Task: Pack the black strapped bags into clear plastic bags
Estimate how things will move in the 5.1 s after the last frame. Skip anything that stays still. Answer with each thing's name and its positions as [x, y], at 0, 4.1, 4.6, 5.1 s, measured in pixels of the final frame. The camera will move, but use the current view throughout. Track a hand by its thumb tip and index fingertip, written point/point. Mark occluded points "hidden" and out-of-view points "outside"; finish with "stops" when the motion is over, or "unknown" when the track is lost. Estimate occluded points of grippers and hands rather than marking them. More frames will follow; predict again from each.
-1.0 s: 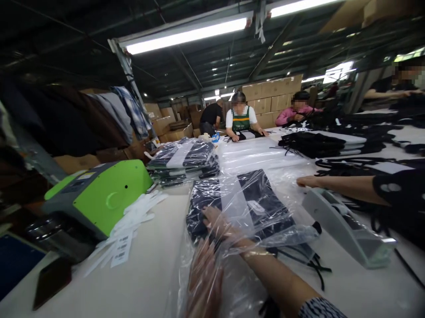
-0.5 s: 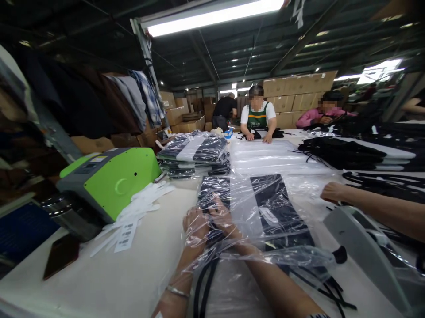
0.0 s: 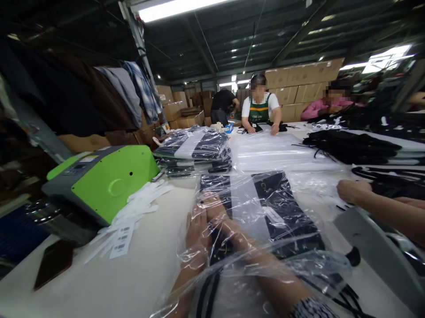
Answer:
clear plastic bag: [254, 240] [243, 241] stops
right hand: [200, 208]/[197, 199] outside outside outside

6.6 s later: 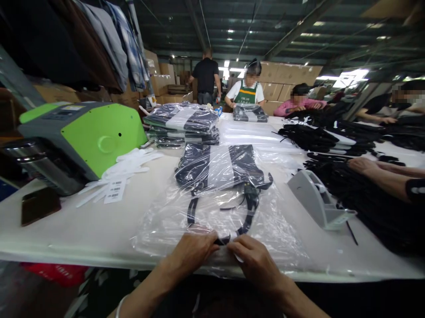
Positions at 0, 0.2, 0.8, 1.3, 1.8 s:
white paper strip: [232, 240] [226, 240] [235, 264] [224, 259] hidden
left hand: [215, 245]/[214, 241] [223, 241]/[234, 227] [231, 260]/[236, 256] [225, 260]/[231, 252] [225, 250]/[227, 240]
right hand: [233, 250]/[227, 251] [234, 258]/[226, 258] [238, 271]/[230, 264] [226, 232]/[226, 240] [223, 262]/[217, 243]

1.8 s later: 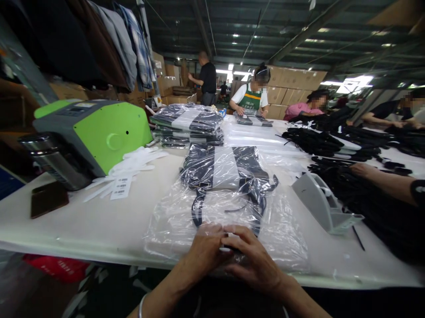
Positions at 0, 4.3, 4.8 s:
bundle of black strapped bags with white band: [224, 170] [234, 177] [240, 174]
clear plastic bag: [224, 205] [232, 195] [236, 193]
right hand: [229, 261]/[223, 242] [192, 194]/[194, 179] [211, 178]/[212, 169]

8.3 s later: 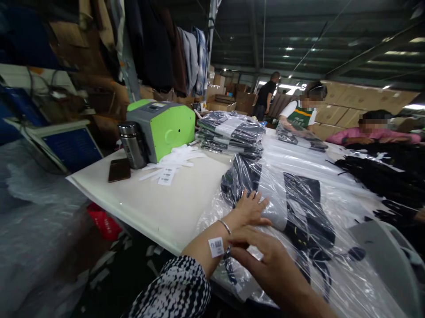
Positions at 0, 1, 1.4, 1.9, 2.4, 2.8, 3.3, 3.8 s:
bundle of black strapped bags with white band: [274, 201] [274, 201] [274, 201] [274, 201] [266, 199] [265, 199] [261, 205] [260, 208]
clear plastic bag: [274, 230] [274, 230] [274, 230] [274, 230] [258, 226] [247, 220] [247, 224] [246, 233]
white barcode sticker: [216, 246] [244, 185] [252, 167] [250, 172] [251, 168] stops
left hand: [272, 224]/[268, 198] [272, 222]/[267, 198] [271, 220]/[267, 197] [263, 215]/[266, 202] [242, 194]/[240, 183] [226, 183]/[222, 175] [254, 163]/[249, 156] [243, 166]/[237, 159]

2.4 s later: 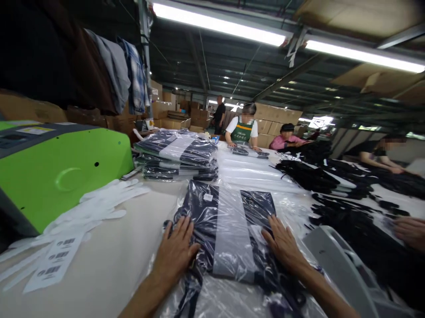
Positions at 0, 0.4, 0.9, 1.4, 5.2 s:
bundle of black strapped bags with white band: [231, 231] [230, 233] [228, 238] [228, 239] [234, 240]
clear plastic bag: [231, 254] [220, 253] [221, 255] [223, 261] [230, 295]
left hand: [200, 242]/[197, 223] [176, 233]/[171, 218] [211, 190]/[204, 181] [200, 193]/[193, 184] [178, 223]/[170, 228]
right hand: [263, 231]/[266, 218] [271, 230]/[274, 221] [255, 186]/[259, 184] [255, 194]/[260, 192] [361, 307]/[343, 295]

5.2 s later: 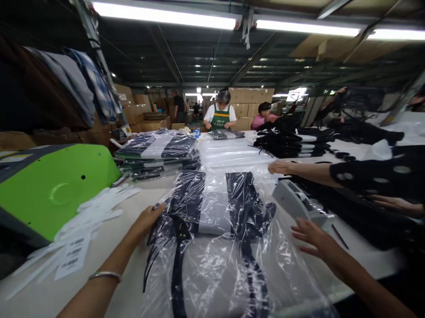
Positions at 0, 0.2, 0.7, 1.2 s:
bundle of black strapped bags with white band: [215, 208] [216, 206] [210, 209] [208, 215]
clear plastic bag: [218, 246] [218, 242] [217, 244] [220, 256]
left hand: [167, 206]/[163, 213] [171, 211]/[167, 215] [163, 281]/[158, 254] [183, 315]/[189, 317]
right hand: [296, 222]/[292, 221] [259, 211]/[267, 200] [280, 218]/[279, 216] outside

